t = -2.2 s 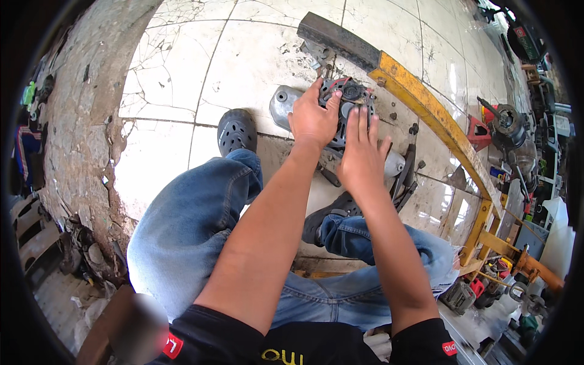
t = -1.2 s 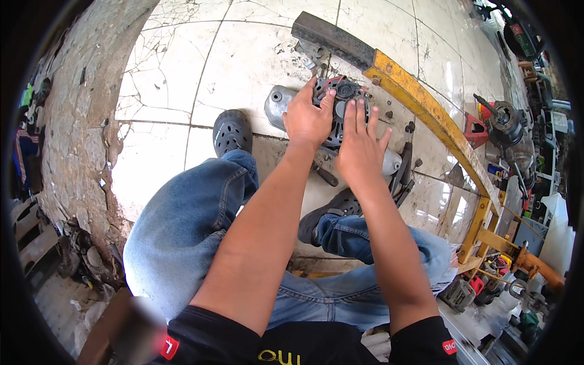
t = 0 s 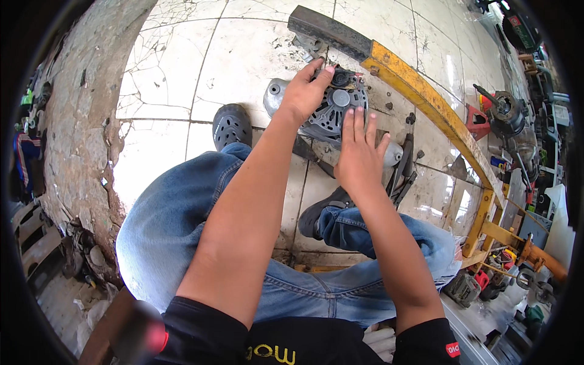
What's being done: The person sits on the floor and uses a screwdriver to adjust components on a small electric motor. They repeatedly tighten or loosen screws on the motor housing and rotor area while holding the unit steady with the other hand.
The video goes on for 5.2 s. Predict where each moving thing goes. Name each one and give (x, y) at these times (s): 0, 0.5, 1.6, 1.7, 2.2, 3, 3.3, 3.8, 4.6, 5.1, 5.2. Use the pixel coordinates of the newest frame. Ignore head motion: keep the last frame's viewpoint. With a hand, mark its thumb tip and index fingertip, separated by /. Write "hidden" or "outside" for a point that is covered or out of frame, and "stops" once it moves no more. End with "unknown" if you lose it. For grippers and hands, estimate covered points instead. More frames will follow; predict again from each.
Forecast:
round vented metal motor with wires: (338, 102) (339, 102) (335, 104) (336, 103) (317, 101) (330, 99) (335, 99) (336, 104) stops
thin metal-handled brush: hidden hidden hidden hidden hidden (443, 155) (436, 135) (404, 109) (395, 113) (413, 122) (408, 116)
worn brown sandpaper piece: hidden (352, 120) (370, 156) stops
left hand: (329, 65)/(318, 60) (338, 79)/(321, 71) (337, 77)/(316, 67) (337, 77)/(317, 65) (316, 71)/(302, 65) (320, 74)/(301, 70) (323, 77)/(300, 73) (326, 79)/(304, 73) (329, 79)/(309, 74) stops
right hand: (350, 147)/(352, 113) (363, 149)/(361, 116) (388, 160)/(388, 135) (388, 162)/(388, 139) (386, 166)/(392, 163) (446, 151)/(440, 155) (449, 132)/(439, 133) (406, 104)/(399, 105) (388, 107)/(383, 109) (403, 115)/(400, 117) (402, 112)/(396, 115)

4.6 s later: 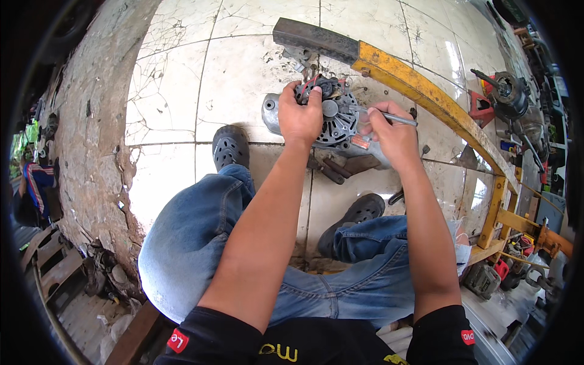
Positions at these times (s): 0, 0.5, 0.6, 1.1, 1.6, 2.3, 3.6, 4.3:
thin metal-handled brush: (384, 115) (405, 121) (399, 116) (384, 132) (394, 136) (394, 133) (378, 145) (402, 145)
right hand: (376, 110)/(373, 112) (394, 115)/(392, 118) (391, 113)/(387, 116) (377, 127)/(373, 128) (384, 127)/(379, 128) (381, 126)/(376, 127) (367, 141)/(366, 137) (389, 138)/(383, 137)

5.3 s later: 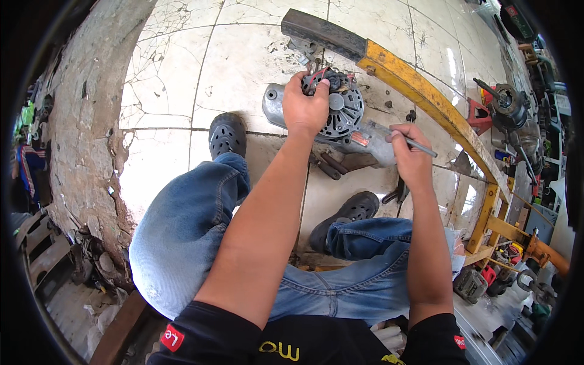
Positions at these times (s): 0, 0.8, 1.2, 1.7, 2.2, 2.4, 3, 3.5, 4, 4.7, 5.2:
thin metal-handled brush: (404, 140) (372, 143) (372, 143) (361, 166) (372, 160) (367, 151) (391, 140) (377, 160) (376, 166) (384, 155) (394, 139)
left hand: (325, 83)/(305, 75) (334, 84)/(315, 73) stops
right hand: (390, 133)/(386, 129) (357, 141)/(351, 131) (360, 143)/(355, 133) (351, 164)/(346, 152) (359, 154)/(355, 143) (358, 149)/(354, 138) (374, 140)/(369, 133) (368, 153)/(362, 146) (368, 155)/(364, 149) (369, 144)/(363, 133) (379, 130)/(373, 122)

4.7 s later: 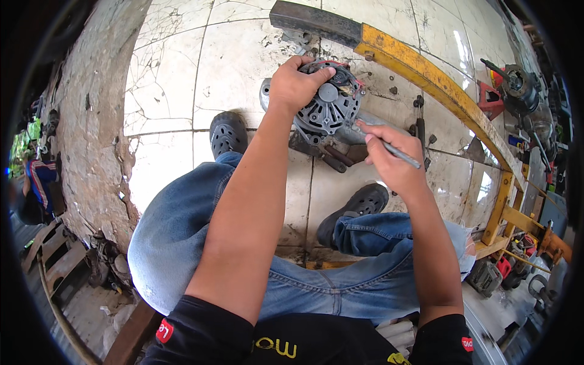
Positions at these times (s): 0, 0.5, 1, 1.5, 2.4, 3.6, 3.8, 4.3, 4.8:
thin metal-handled brush: (387, 146) (392, 129) (396, 125) (382, 133) (366, 141) (377, 129) (362, 130) (348, 143) (405, 119)
left hand: (332, 73)/(310, 66) (331, 72)/(309, 66) (331, 73)/(307, 66) (331, 72)/(307, 67) (322, 70)/(293, 56) (318, 69)/(309, 66) stops
right hand: (370, 134)/(363, 123) (380, 118)/(373, 110) (387, 118)/(382, 109) (379, 124)/(372, 116) (366, 125)/(362, 118) (369, 115)/(363, 109) (361, 115)/(355, 111) (353, 125)/(349, 117) (395, 106)/(393, 98)

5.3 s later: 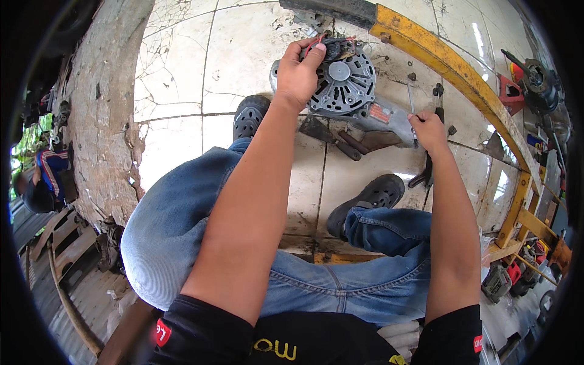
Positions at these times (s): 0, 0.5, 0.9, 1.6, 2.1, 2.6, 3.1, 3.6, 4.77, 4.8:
round vented metal motor with wires: (339, 78) (337, 81) (340, 80) (341, 80) (347, 78) stops
folded reddish sandpaper strip: (354, 142) (354, 142) (354, 142) (349, 140) (366, 132) (388, 119) (372, 124) (378, 108) (364, 107) (363, 106)
left hand: (322, 45)/(317, 43) (319, 46)/(317, 44) (321, 46)/(317, 44) (322, 47)/(318, 45) (329, 48)/(322, 47) (325, 56)/(314, 56) (320, 55)/(310, 41) (328, 41)/(326, 42) (329, 49)/(320, 47) (329, 49)/(320, 47)
right hand: (409, 116)/(415, 120) (408, 121)/(414, 118) (410, 125)/(415, 122) (358, 152)/(360, 148) (377, 145)/(383, 138) (401, 123)/(396, 107) (382, 115)/(381, 109) (390, 109)/(385, 104) (366, 105)/(371, 104) (366, 104)/(370, 103)

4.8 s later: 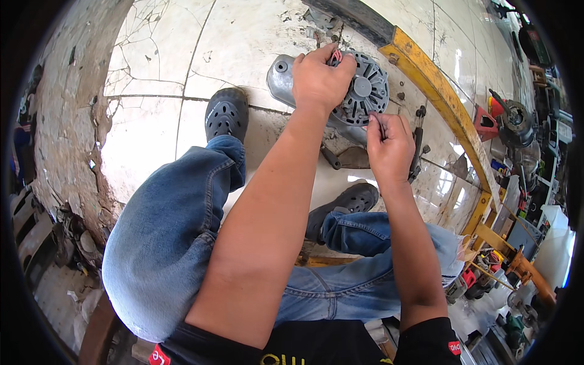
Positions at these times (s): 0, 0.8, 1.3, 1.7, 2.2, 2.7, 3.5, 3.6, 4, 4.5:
folded reddish sandpaper strip: (380, 124) (380, 120) (382, 108) (366, 117) (373, 114) (378, 118) (375, 115) (375, 117) (381, 126) (376, 114)

